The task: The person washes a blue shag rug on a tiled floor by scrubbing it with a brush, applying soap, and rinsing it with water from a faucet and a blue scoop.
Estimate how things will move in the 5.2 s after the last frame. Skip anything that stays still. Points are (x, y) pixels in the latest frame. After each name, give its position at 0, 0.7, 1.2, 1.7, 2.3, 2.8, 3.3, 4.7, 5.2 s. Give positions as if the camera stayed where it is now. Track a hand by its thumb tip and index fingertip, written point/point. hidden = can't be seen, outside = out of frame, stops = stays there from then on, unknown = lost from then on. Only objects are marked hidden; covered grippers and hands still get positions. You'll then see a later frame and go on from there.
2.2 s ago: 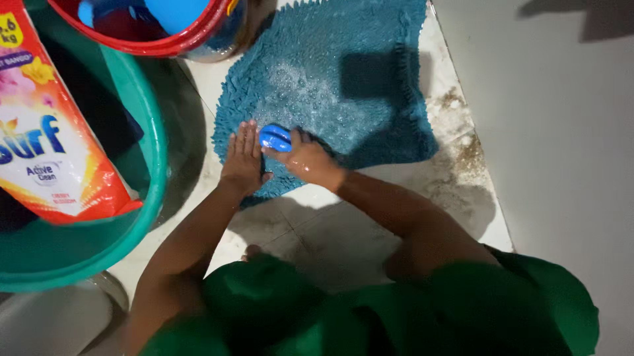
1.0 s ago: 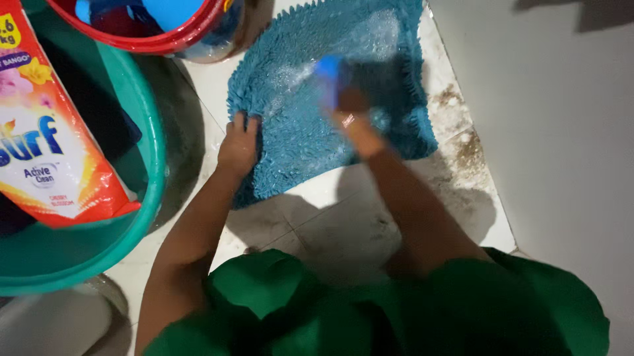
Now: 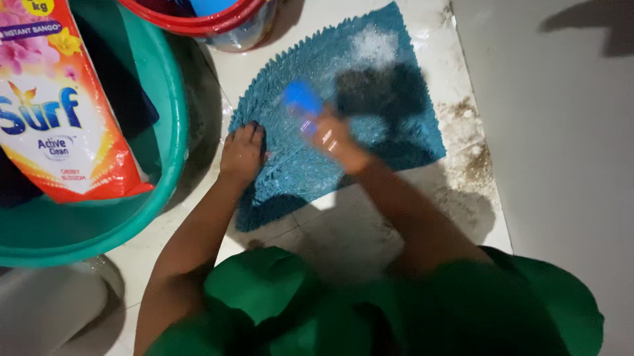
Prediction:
blue shag rug: (335, 117) (332, 125) (335, 125) (336, 126) (331, 134) (333, 132) (345, 131) (338, 123) (339, 123)
blue scrub brush: (303, 103) (354, 54) (350, 48) (352, 49) (361, 26) (377, 31) (410, 31) (366, 32) (357, 35)
left hand: (267, 157)/(260, 131) (267, 160)/(265, 140) (269, 163)/(259, 132) (269, 162)/(258, 131) (254, 126)/(241, 111) (274, 142)/(269, 120) (264, 149)/(280, 134) (272, 161)/(258, 130) (263, 151)/(258, 131)
right hand: (310, 109)/(313, 90) (334, 85)/(338, 82) (334, 72)/(336, 56) (333, 73)/(334, 59) (362, 29)/(387, 3) (371, 36)/(378, 28) (393, 54)/(418, 21) (339, 62)/(341, 46) (339, 61)/(340, 43)

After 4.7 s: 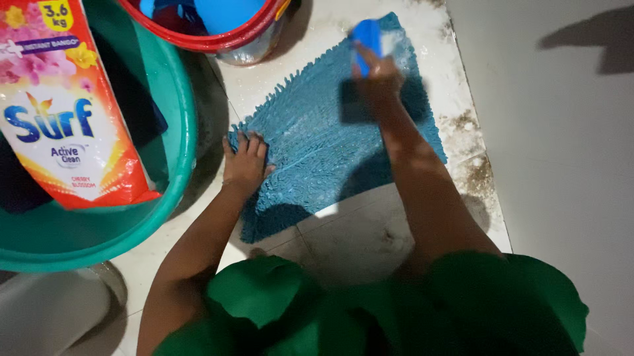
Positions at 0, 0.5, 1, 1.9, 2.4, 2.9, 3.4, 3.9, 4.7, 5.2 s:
blue shag rug: (339, 131) (340, 131) (339, 136) (338, 134) (333, 142) (330, 142) (332, 134) (330, 128) (326, 145) (330, 144)
blue scrub brush: (367, 44) (358, 47) (322, 77) (391, 54) (298, 113) (299, 114) (292, 127) (285, 129) (353, 35) (361, 40)
left hand: (273, 167)/(260, 137) (265, 157)/(260, 137) (261, 159)/(258, 142) (269, 127)/(280, 98) (270, 163)/(268, 161) (267, 162)/(268, 164) (271, 162)/(270, 163) (267, 165)/(266, 164) (271, 163)/(271, 165) (272, 161)/(270, 164)
right hand: (341, 72)/(343, 57) (340, 71)/(341, 54) (318, 93)/(316, 83) (392, 51)/(397, 35) (307, 121)/(302, 103) (305, 127)/(306, 115) (306, 135)/(305, 121) (293, 151)/(283, 133) (330, 59)/(337, 44) (342, 63)/(347, 49)

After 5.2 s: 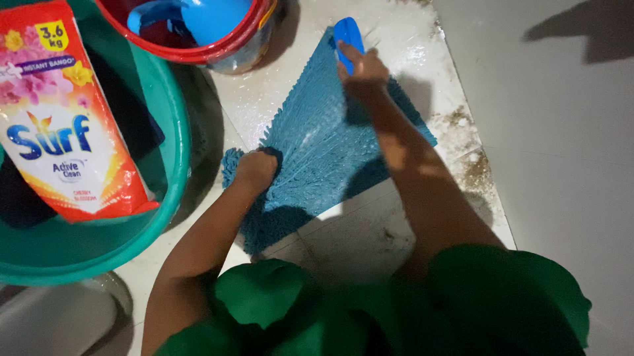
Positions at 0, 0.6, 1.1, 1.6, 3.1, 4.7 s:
blue shag rug: (325, 146) (323, 147) (319, 146) (316, 157) (317, 153) (330, 38)
blue scrub brush: (348, 43) (351, 53) (341, 68) (315, 74) (326, 63) (466, 20)
left hand: (269, 166)/(267, 169) (271, 158)/(268, 153) (268, 154)/(268, 140) (272, 175)/(270, 168) (277, 162)/(277, 153) (199, 8)/outside
right hand: (330, 66)/(334, 52) (345, 47)/(350, 31) (332, 85)/(333, 68) (319, 85)/(318, 62) (325, 74)/(332, 49) (478, 23)/outside

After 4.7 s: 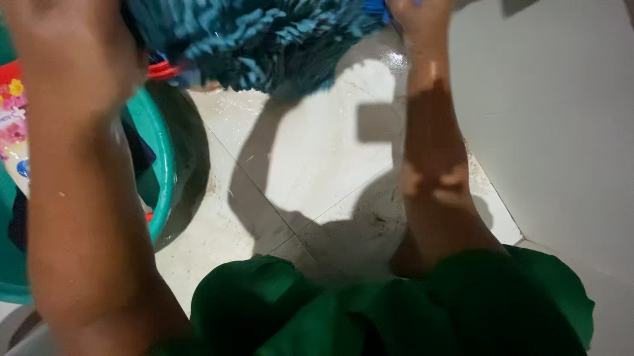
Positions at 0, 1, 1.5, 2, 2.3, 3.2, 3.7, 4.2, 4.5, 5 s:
blue shag rug: (258, 38) (306, 114) (305, 113) (304, 112) (304, 114) (308, 117) stops
blue scrub brush: (378, 8) (341, 99) (338, 96) (299, 133) (318, 102) (323, 84) (305, 104) (292, 127) (314, 91) (335, 75)
left hand: (144, 26)/(132, 9) (267, 177)/(263, 179) (273, 178)/(268, 177) (267, 174)/(258, 162) (271, 175)/(261, 163) (272, 180)/(265, 174) (274, 181)/(266, 174) (272, 180)/(265, 173) stops
right hand: (387, 8)/outside (325, 127)/(329, 114) (333, 114)/(334, 99) (306, 149)/(302, 135) (314, 131)/(313, 114) (319, 105)/(318, 93) (316, 117)/(315, 107) (302, 139)/(296, 130) (316, 113)/(312, 91) (322, 102)/(319, 91)

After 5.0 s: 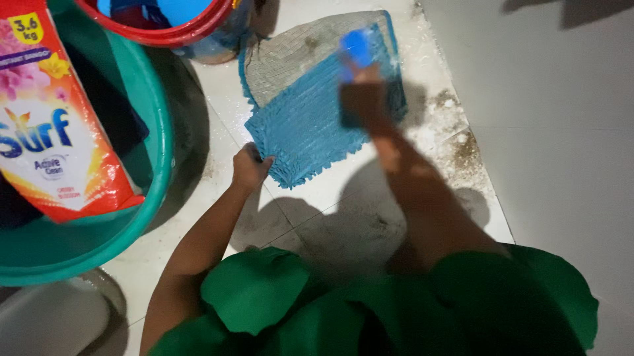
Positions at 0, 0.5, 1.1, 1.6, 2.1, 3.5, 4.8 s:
blue scrub brush: (356, 52) (368, 51) (316, 82) (303, 89) (302, 88) (323, 87) (343, 77)
left hand: (272, 158)/(259, 152) (274, 149)/(268, 138) (284, 162)/(276, 167) (274, 158)/(275, 157) (268, 158)/(268, 156) (266, 158)/(265, 135) (199, 131)/(193, 113)
right hand: (336, 82)/(335, 69) (356, 60)/(358, 37) (298, 114)/(306, 90) (289, 137)/(296, 124) (302, 122)/(301, 103) (318, 109)/(315, 87) (334, 89)/(340, 67)

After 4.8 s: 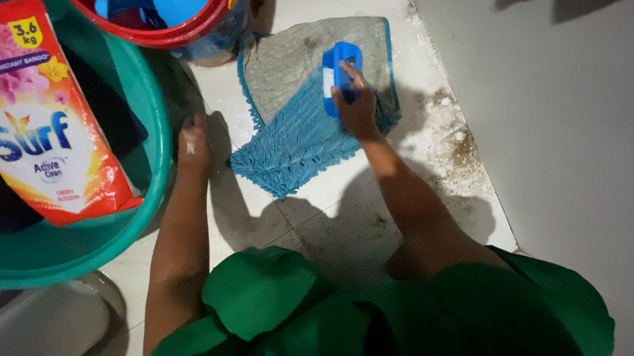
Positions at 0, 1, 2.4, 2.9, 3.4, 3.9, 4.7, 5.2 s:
blue shag rug: (312, 104) (315, 99) (314, 97) (314, 95) (315, 98) (328, 96) (325, 91) (359, 95)
blue scrub brush: (342, 77) (290, 136) (321, 69) (327, 58) (334, 55) (375, 39) (379, 58) (457, 23)
left hand: (200, 133)/(193, 114) (274, 160)/(278, 142) (275, 161)/(280, 142) (275, 162)/(279, 142) (275, 167)/(278, 146) (297, 146)/(294, 127) (305, 81)/(306, 71) (286, 145)/(280, 133)
right hand: (332, 89)/(339, 67) (304, 137)/(295, 118) (313, 105)/(310, 81) (312, 97)/(323, 73) (313, 97)/(330, 90) (372, 35)/(385, 9) (381, 60)/(380, 52) (421, 28)/(393, 36)

